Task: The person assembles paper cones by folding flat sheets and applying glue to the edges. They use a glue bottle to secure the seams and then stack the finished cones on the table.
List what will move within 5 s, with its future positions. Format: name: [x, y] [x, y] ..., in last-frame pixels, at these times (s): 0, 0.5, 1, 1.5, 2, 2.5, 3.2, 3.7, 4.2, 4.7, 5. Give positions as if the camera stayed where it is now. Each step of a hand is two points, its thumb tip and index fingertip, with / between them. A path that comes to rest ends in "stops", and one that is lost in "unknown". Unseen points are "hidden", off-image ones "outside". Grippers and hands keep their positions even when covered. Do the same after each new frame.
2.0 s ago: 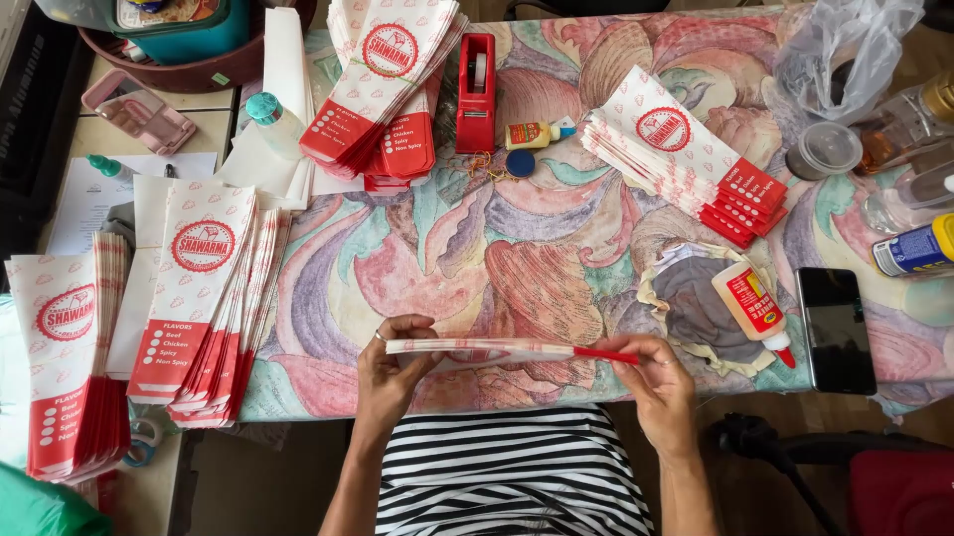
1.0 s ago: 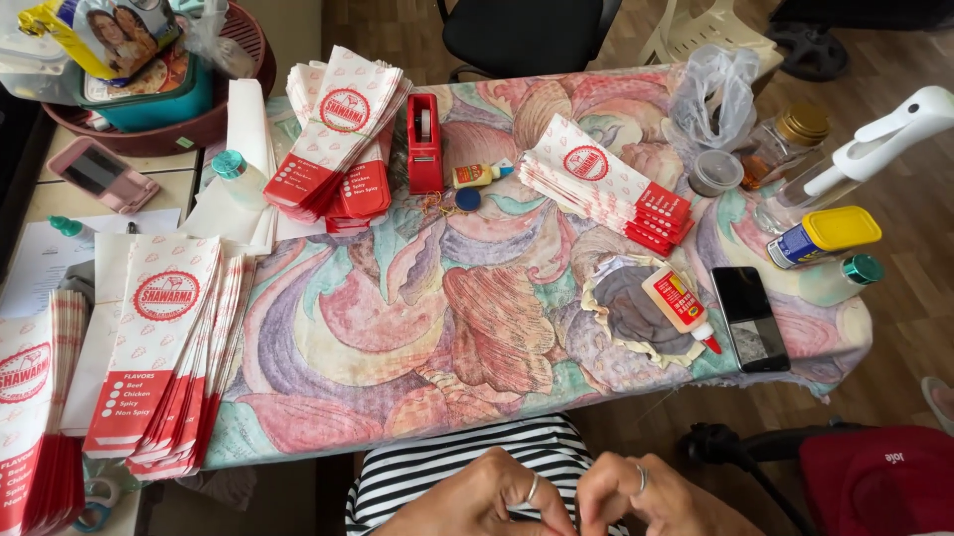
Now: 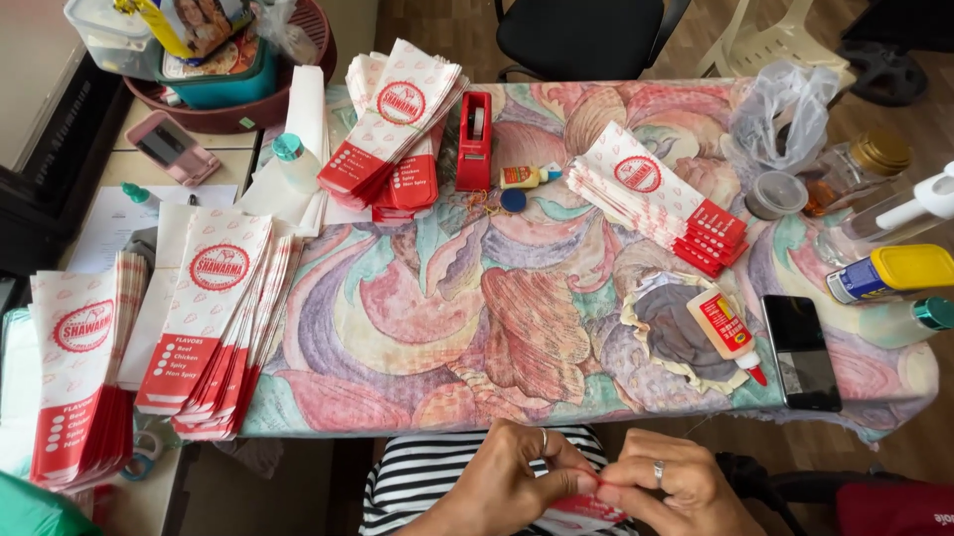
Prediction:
folded red-and-white shawarma paper cone: [578, 511] [573, 500] [548, 388] [513, 381] [613, 275] [664, 192] [650, 192] stops
stack of flat shawarma wrappers: [224, 325] [224, 325] [224, 325] [224, 325] [224, 325] [224, 325] [219, 321] [239, 322] [243, 335] [250, 331] [250, 331]
flat red-and-white shawarma wrapper: [204, 305] [204, 305] [204, 305] [204, 305] [204, 305] [204, 305] [201, 313] [265, 298] [476, 306] [546, 302] [566, 302]
left hand: [597, 482]/[591, 478] [593, 457]/[588, 447] [437, 390]/[428, 361] [456, 380]/[451, 353] [323, 337]/[302, 317] [233, 350]/[148, 327] [238, 343]/[165, 329] [269, 372]/[259, 322] [521, 377]/[484, 344] [479, 382]/[476, 349] [466, 391]/[491, 354]
right hand: [594, 489]/[604, 492] [591, 473]/[582, 428] [662, 401]/[662, 387] [588, 388]/[585, 367] [679, 314]/[690, 295] [737, 207]/[741, 205] [712, 244]/[714, 232] [665, 293]/[667, 283] [522, 378]/[507, 359] [557, 389]/[558, 358] [597, 393]/[593, 373]

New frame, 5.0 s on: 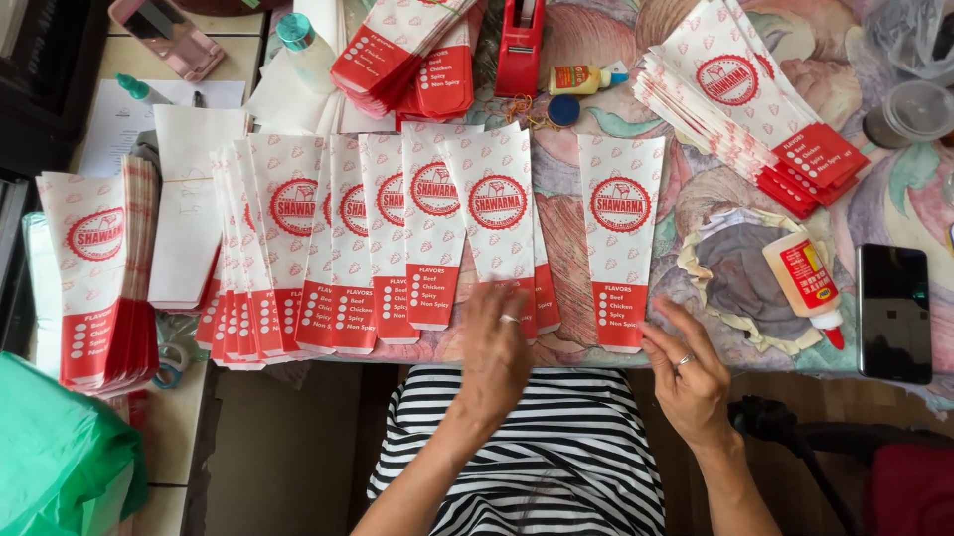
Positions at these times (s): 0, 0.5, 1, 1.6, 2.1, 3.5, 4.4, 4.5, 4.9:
flat red-and-white shawarma wrapper: [620, 238] [623, 244] [627, 242] [623, 246] [632, 246] [645, 247] stops
flat red-and-white shawarma wrapper: [537, 253] [537, 253] [537, 253] [537, 253] [567, 246] [589, 244] stops
flat red-and-white shawarma wrapper: [501, 235] [501, 235] [501, 235] [501, 235] [530, 241] stops
left hand: [495, 329]/[526, 292] [620, 364]/[620, 347] [624, 342]/[622, 336] [611, 349]/[624, 343] [574, 356]/[599, 314] [594, 359]/[602, 340] [589, 345]/[590, 337] [596, 345]/[590, 336] [583, 345]/[595, 331]
right hand: [644, 343]/[642, 322] [633, 362]/[638, 350] [636, 348]/[642, 343] [658, 348]/[640, 332] [643, 351]/[643, 322] [601, 356]/[604, 331] [604, 347]/[613, 345] [606, 346]/[613, 343] [629, 348]/[627, 329]

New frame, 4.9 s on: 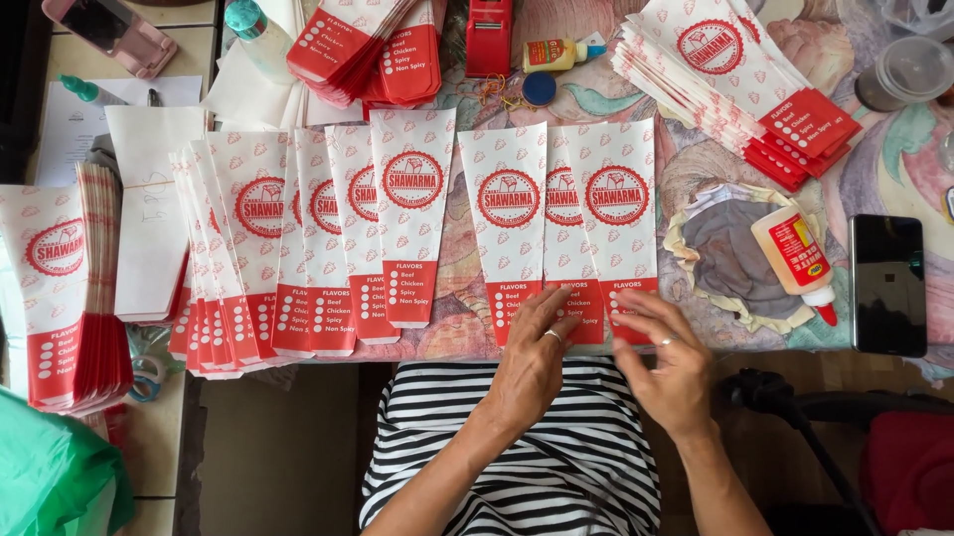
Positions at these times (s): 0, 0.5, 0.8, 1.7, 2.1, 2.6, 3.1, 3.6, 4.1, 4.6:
flat red-and-white shawarma wrapper: [411, 214] [411, 214] [411, 214] [411, 214] [411, 214] [411, 214] [411, 214] [410, 216] [473, 228] [466, 227]
left hand: [567, 334]/[579, 319] [564, 338]/[585, 311] [566, 336]/[586, 310] [530, 318]/[530, 283] [521, 349]/[520, 328] [523, 345]/[519, 341] [524, 335]/[521, 324] [451, 306]/[438, 271] [488, 332]/[499, 293] [470, 336]/[468, 313]
right hand: [613, 337]/[610, 318] [641, 337]/[645, 310] [642, 337]/[645, 311] [564, 338]/[561, 321] [533, 351]/[536, 336] [539, 348]/[538, 341] [537, 336]/[540, 331] [544, 336]/[534, 321] [541, 339]/[533, 323] [543, 338]/[526, 329]

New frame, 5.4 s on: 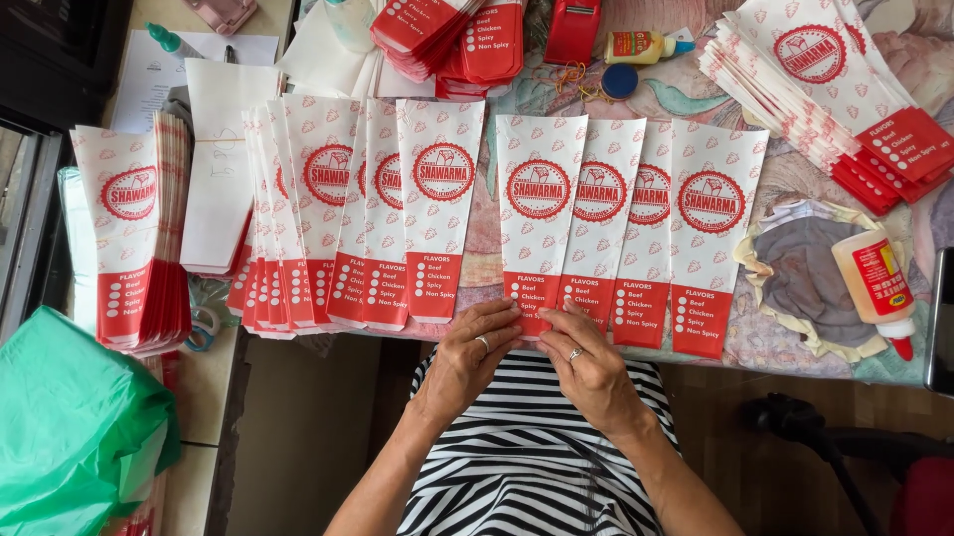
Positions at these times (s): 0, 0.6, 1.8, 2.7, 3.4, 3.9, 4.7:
flat red-and-white shawarma wrapper: [438, 208] [438, 208] [483, 216] [474, 222] [476, 222] [480, 222] [484, 225]
flat red-and-white shawarma wrapper: [386, 214] [386, 214] [386, 214] [386, 214] [386, 214] [386, 214] [423, 220]
left hand: [520, 340]/[524, 333] [519, 323]/[523, 317] [466, 333]/[470, 298] [466, 327]/[466, 320] [463, 324]/[460, 324] [459, 320]/[460, 307] [476, 307]/[461, 270]
right hand: [537, 341]/[540, 334] [542, 328]/[542, 327] [530, 332]/[519, 318] [483, 330]/[487, 327] [482, 329]/[487, 330] [485, 326]/[488, 319] [486, 330]/[478, 314]

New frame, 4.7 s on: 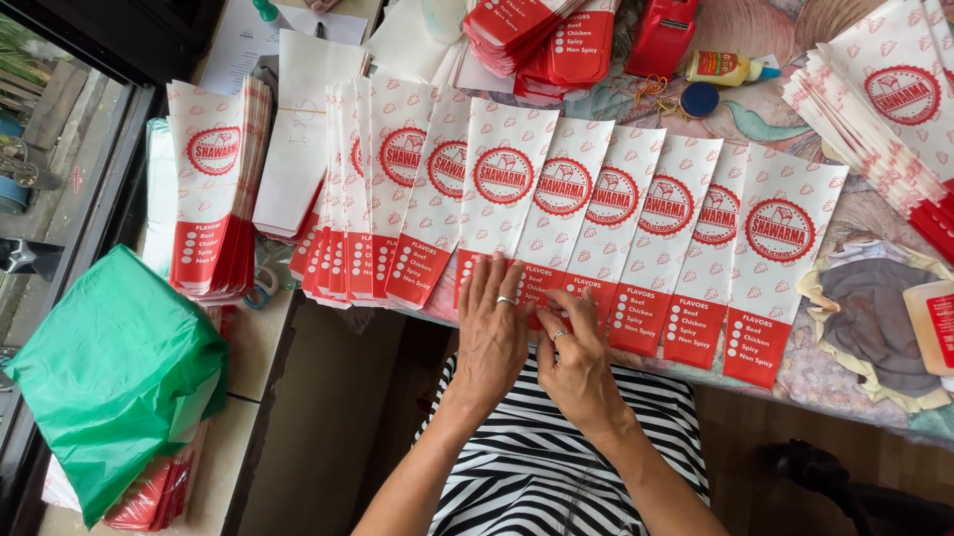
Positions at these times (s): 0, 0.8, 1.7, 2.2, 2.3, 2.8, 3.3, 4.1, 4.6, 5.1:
stack of flat shawarma wrappers: [376, 194] [376, 194] [376, 194] [376, 194] [376, 194] [376, 194] [378, 194] [379, 193] [344, 185] [333, 188]
flat red-and-white shawarma wrapper: hidden hidden hidden hidden hidden hidden hidden hidden [318, 159] [288, 160]
left hand: [532, 304]/[522, 266] [480, 317]/[483, 300] [464, 317]/[472, 308] [467, 303]/[469, 296] [474, 305]/[470, 294] [454, 307]/[470, 298] [437, 296]/[440, 273] [408, 248]/[375, 222] [306, 218]/[306, 214] [236, 195]/[238, 193]
right hand: [539, 328]/[534, 311] [478, 329]/[480, 310] [484, 323]/[489, 317] [485, 311]/[494, 310] [485, 311]/[492, 309] [487, 311]/[488, 308] stops

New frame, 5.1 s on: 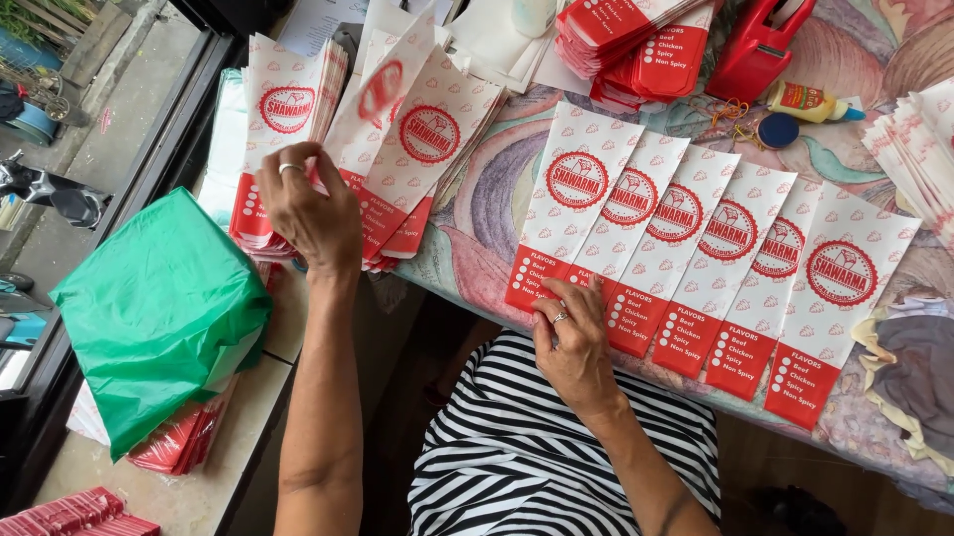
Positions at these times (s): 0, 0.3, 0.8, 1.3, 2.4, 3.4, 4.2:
flat red-and-white shawarma wrapper: [365, 127] [475, 159] [518, 203] [513, 196] stops
left hand: [311, 153]/[315, 151] [432, 199]/[397, 167] [488, 238]/[488, 230] [482, 241]/[480, 229] [470, 278]/[468, 273] [465, 285]/[481, 265] [739, 355]/[771, 338]
right hand: [534, 313]/[532, 306] [533, 313]/[527, 301] [534, 313]/[526, 295] [543, 318]/[523, 299] [482, 291]/[486, 289] [502, 300]/[494, 286] [953, 423]/outside

